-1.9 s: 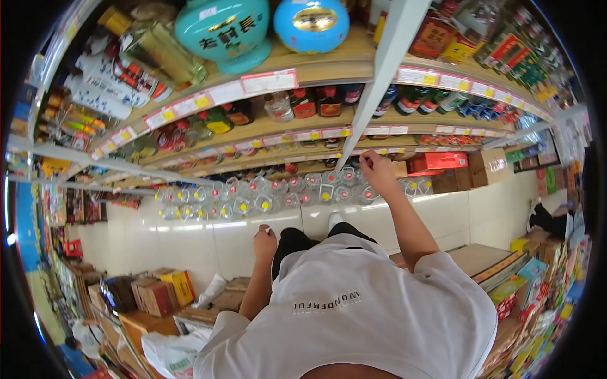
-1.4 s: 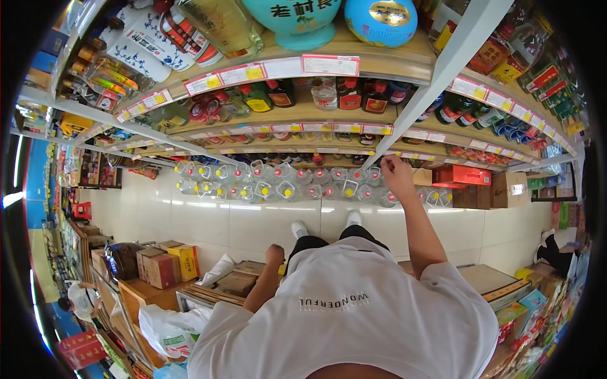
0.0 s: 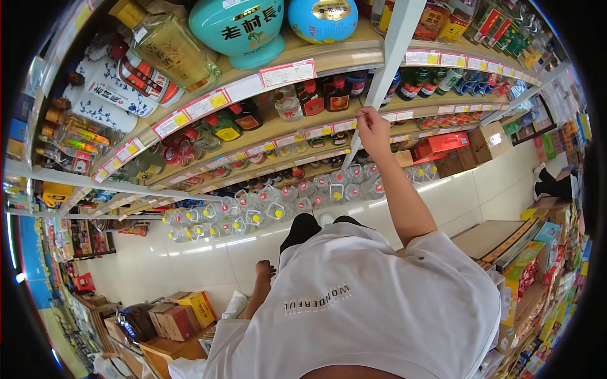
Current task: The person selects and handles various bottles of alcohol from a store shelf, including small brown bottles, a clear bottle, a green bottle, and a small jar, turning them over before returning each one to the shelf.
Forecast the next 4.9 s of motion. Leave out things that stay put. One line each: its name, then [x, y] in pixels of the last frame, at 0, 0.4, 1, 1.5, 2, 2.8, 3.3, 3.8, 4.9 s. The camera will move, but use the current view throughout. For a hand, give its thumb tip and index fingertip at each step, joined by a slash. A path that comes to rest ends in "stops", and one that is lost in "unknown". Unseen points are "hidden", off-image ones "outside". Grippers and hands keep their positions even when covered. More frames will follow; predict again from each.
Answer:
small brown liquor bottle with red cap: [337, 95] [337, 95] [337, 95] [337, 95] [337, 95] [332, 98] [334, 100] [334, 106] [299, 176]
left hand: [267, 259]/[269, 260] [273, 254]/[274, 254] [268, 254]/[271, 254] [276, 256]/[278, 254] [276, 258]/[276, 256] [272, 260]/[274, 256] [272, 254]/[274, 251] [278, 225]/[280, 221] [308, 187]/[294, 170]
right hand: [360, 116]/[359, 114] [359, 117]/[359, 116] [351, 107]/[351, 100] [352, 109]/[352, 103] [346, 107]/[347, 99] [329, 85]/[338, 78] [334, 89]/[341, 84] [328, 92]/[340, 92] [277, 141]/[291, 149]

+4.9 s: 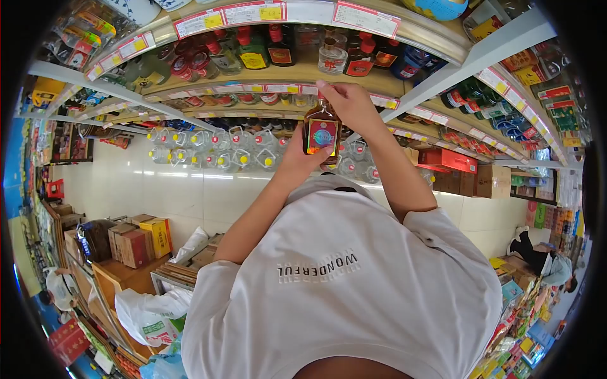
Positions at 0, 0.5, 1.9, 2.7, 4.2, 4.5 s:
small brown liquor bottle with red cap: [322, 133] [327, 126] [307, 130] [307, 131] [300, 138] [306, 141]
small clear bottle with gold cap: [332, 57] [332, 57] [327, 56] [321, 68] [380, 69] [384, 68]
left hand: [331, 148]/[321, 124] [338, 141]/[327, 120] [286, 118]/[319, 119] [288, 119]/[318, 119] [281, 127]/[302, 120] [287, 128]/[313, 125]
right hand: [319, 85]/[327, 101] [329, 91]/[336, 101] [322, 50]/[339, 43] [323, 59]/[337, 59] [381, 54]/[388, 55] [395, 68]/[402, 67]

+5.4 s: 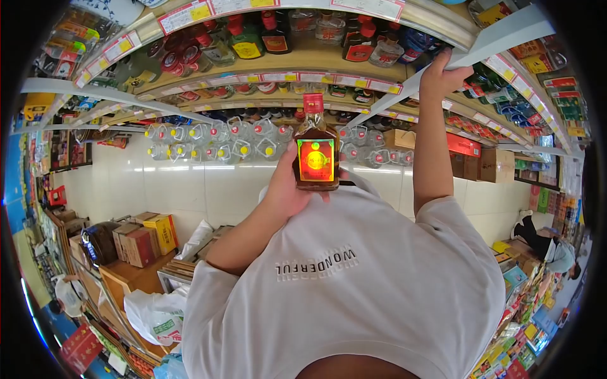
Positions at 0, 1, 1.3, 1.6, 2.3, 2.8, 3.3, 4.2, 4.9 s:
small brown liquor bottle with red cap: [316, 156] [315, 141] [332, 145] [319, 139] [307, 90] [313, 71] [319, 58] [327, 43] [334, 41]
left hand: [289, 139]/[329, 140] [295, 127]/[330, 128] [315, 130]/[348, 139] [308, 131]/[333, 131] [302, 82]/[307, 76] [308, 61]/[315, 58] [319, 50]/[319, 44] [330, 48]/[319, 29] [337, 47]/[319, 29]

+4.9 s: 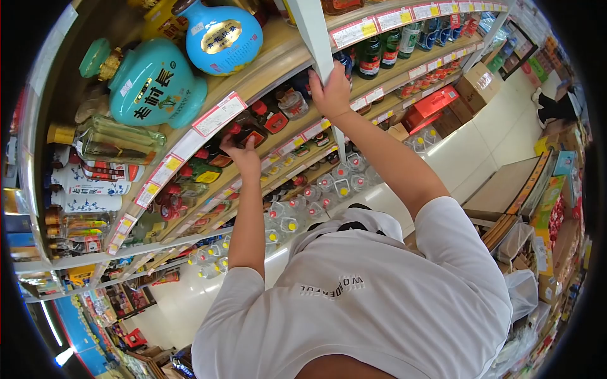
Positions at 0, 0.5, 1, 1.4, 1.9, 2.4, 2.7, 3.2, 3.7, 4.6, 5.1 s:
small brown liquor bottle with red cap: [216, 156] [216, 156] [216, 156] [215, 154] [216, 155] [216, 156] [218, 162] [230, 158] [251, 168] [265, 205] [258, 214]
left hand: [254, 135]/[233, 133] [254, 133]/[234, 132] [248, 162]/[228, 162] [218, 155]/[194, 162] [220, 153]/[201, 158] [225, 157]/[211, 159] [224, 159]/[217, 162] [229, 154]/[223, 156] [240, 162]/[234, 163] [234, 178]/[249, 180] [227, 188]/[241, 187]

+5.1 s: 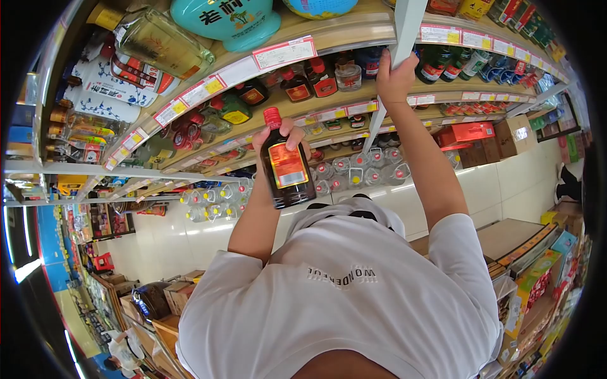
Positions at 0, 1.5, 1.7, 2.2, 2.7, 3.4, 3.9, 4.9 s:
small clear bottle with gold cap: [348, 75] [348, 75] [348, 75] [348, 75] [352, 73] [349, 106] [325, 159] [253, 130]
small brown liquor bottle with red cap: [286, 167] [300, 93] stops
left hand: [268, 127]/[283, 132] [306, 85]/[286, 87] [308, 85]/[285, 84] [345, 93]/[323, 82] [354, 71]/[343, 63] [354, 104]/[344, 93] [307, 133]/[308, 128] [241, 120]/[236, 118]

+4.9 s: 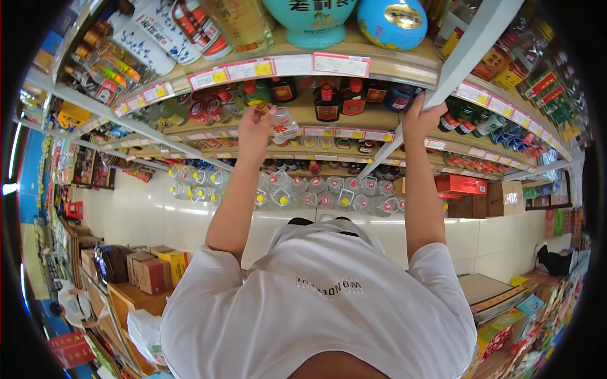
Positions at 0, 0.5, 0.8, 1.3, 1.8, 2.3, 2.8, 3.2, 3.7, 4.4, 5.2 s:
small clear bottle with gold cap: [281, 124] [296, 103] [299, 97] [303, 94] stops
small brown liquor bottle with red cap: [327, 104] [327, 104] [327, 104] [327, 104] [327, 104] [328, 110] [328, 114] [327, 159] [284, 171] [287, 123] [281, 103]
left hand: [273, 110]/[268, 107] [295, 98]/[288, 89] [298, 92]/[289, 84] [301, 90]/[291, 80] [331, 102]/[311, 88] [337, 105]/[323, 100] [315, 93]/[313, 97] [314, 123]/[326, 130] [296, 133]/[307, 144] [285, 112]/[276, 110] [281, 95]/[267, 85]

